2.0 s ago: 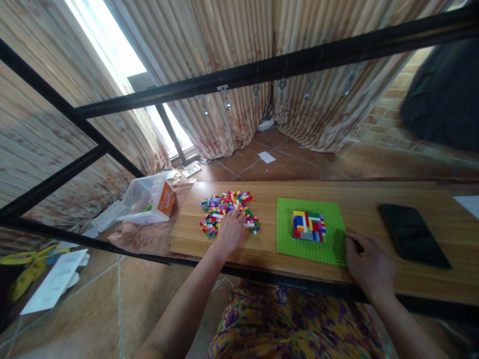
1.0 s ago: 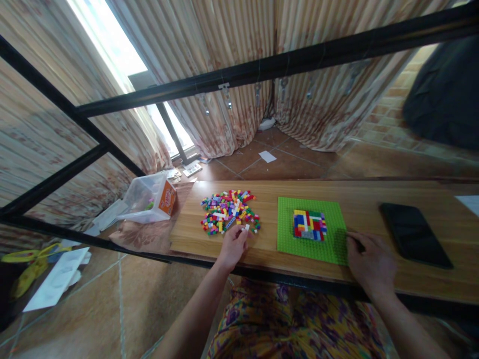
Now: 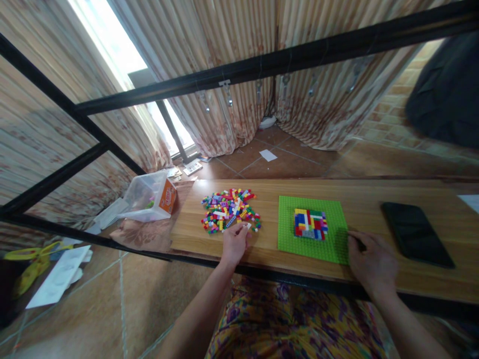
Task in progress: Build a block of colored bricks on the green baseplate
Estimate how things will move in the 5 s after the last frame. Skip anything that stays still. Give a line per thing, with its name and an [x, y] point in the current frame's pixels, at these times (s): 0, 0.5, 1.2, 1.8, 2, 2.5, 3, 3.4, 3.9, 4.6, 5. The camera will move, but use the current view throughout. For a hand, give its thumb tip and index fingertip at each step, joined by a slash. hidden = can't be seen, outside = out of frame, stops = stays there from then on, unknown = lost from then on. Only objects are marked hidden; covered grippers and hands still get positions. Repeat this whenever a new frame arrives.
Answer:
white brick: [249, 226] [249, 226] [248, 225] [244, 224] [243, 224] [261, 223] [295, 214] stops
left hand: [249, 224]/[252, 226] [249, 225]/[252, 226] [249, 225]/[247, 225] [245, 225]/[247, 223] [244, 224]/[245, 218] [258, 227]/[261, 230] [291, 218]/[293, 221] [296, 220]/[298, 220] [295, 215]/[296, 218] [294, 219]/[300, 223] [248, 233]/[250, 231]

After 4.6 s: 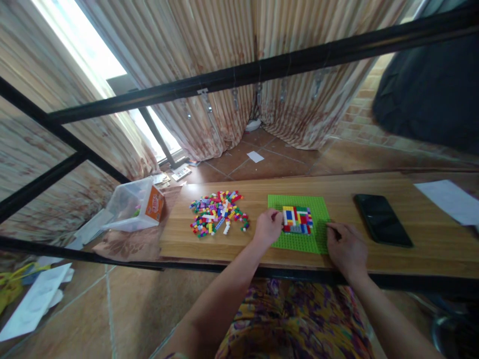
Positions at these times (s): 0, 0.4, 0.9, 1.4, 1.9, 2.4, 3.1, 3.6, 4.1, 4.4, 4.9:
long white brick: [227, 227] [227, 228] [228, 229] [251, 231] [282, 226] stops
left hand: [279, 216]/[284, 220] [236, 234]/[239, 232] [224, 234]/[226, 235] [245, 233]/[248, 236] [277, 226]/[281, 231] [281, 225]/[284, 230] [277, 222]/[279, 224] [271, 218]/[273, 222] [221, 240]/[223, 238] [224, 236]/[226, 230] [240, 237]/[243, 238]
right hand: [330, 229]/[326, 226] [329, 229]/[326, 226] [320, 227]/[320, 223] [316, 226]/[316, 222] stops

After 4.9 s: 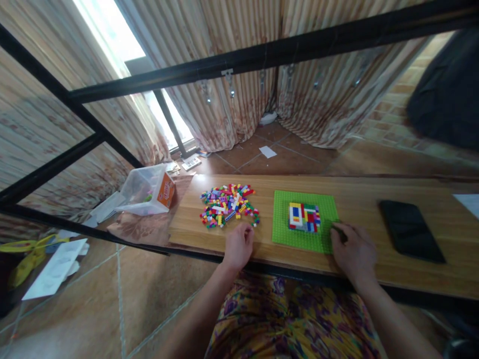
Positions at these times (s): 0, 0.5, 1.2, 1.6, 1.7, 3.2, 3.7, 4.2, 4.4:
small dark brick: hidden hidden hidden hidden hidden [267, 224] [309, 220] stops
left hand: [250, 231]/[253, 233] [289, 230]/[298, 232] [292, 230]/[298, 234] [239, 226]/[243, 228] [238, 224]/[242, 226] stops
right hand: [333, 230]/[333, 225] [333, 229]/[331, 225] [334, 229]/[331, 225] [338, 229]/[334, 226] [341, 230]/[336, 227] [270, 223]/[266, 226] [314, 224]/[309, 222] [310, 222]/[306, 219] [312, 222]/[311, 219]

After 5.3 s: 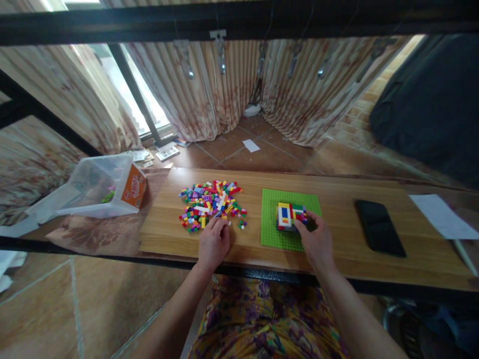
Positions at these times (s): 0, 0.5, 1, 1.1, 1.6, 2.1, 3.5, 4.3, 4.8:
small green brick: [240, 225] [240, 225] [238, 228] [237, 228] [297, 228] [295, 225] [296, 222] hidden hidden
green brick: [242, 221] [242, 221] [242, 221] [242, 221] [242, 221] [242, 221] [242, 221] [240, 221] [298, 227]
right hand: [296, 219]/[304, 212] [256, 228]/[255, 222] [239, 228]/[235, 228] [238, 228]/[234, 228] [300, 230]/[296, 228] [299, 225]/[295, 222] [299, 219]/[304, 216] [240, 223]/[239, 222] [299, 231]/[296, 228]

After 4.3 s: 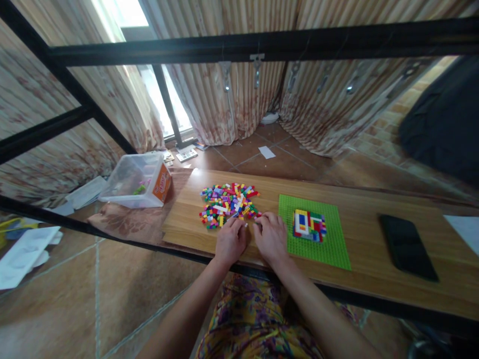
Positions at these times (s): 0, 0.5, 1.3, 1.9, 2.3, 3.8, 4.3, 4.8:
green brick: [257, 222] [316, 235] [319, 232] [319, 228] [318, 227] hidden hidden hidden
dark green brick: hidden hidden hidden hidden hidden [267, 223] [328, 237] [320, 230]
right hand: [256, 224]/[255, 224] [318, 238]/[314, 235] [322, 232]/[318, 229] [322, 226]/[326, 226] [321, 227]/[323, 226] [271, 227]/[264, 226] [331, 239]/[327, 238] [325, 233]/[319, 232]

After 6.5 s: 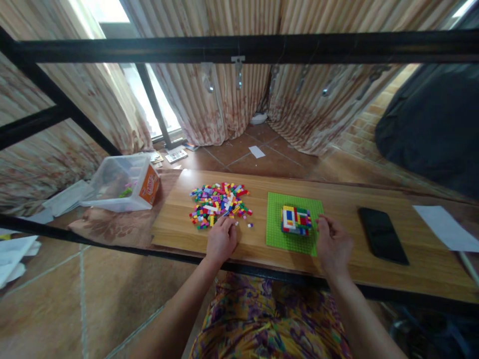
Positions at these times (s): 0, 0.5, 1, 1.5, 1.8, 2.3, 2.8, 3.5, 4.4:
small pale brick: hidden hidden hidden [317, 229] [310, 223] [311, 224] [309, 221] [318, 234] [294, 248]
left hand: [233, 225]/[238, 225] [233, 226]/[239, 226] [233, 225]/[238, 225] [236, 224]/[240, 222] [236, 224]/[240, 222] [236, 224]/[239, 223] [236, 225]/[239, 223] [237, 227]/[238, 228] [277, 246]/[275, 244]
right hand: [321, 219]/[316, 217] [246, 218]/[245, 217] [252, 220]/[249, 222] [319, 230]/[315, 230] [312, 226]/[308, 225] [314, 224]/[313, 224] [311, 222]/[310, 222] [322, 234]/[315, 232] [295, 251]/[291, 249]

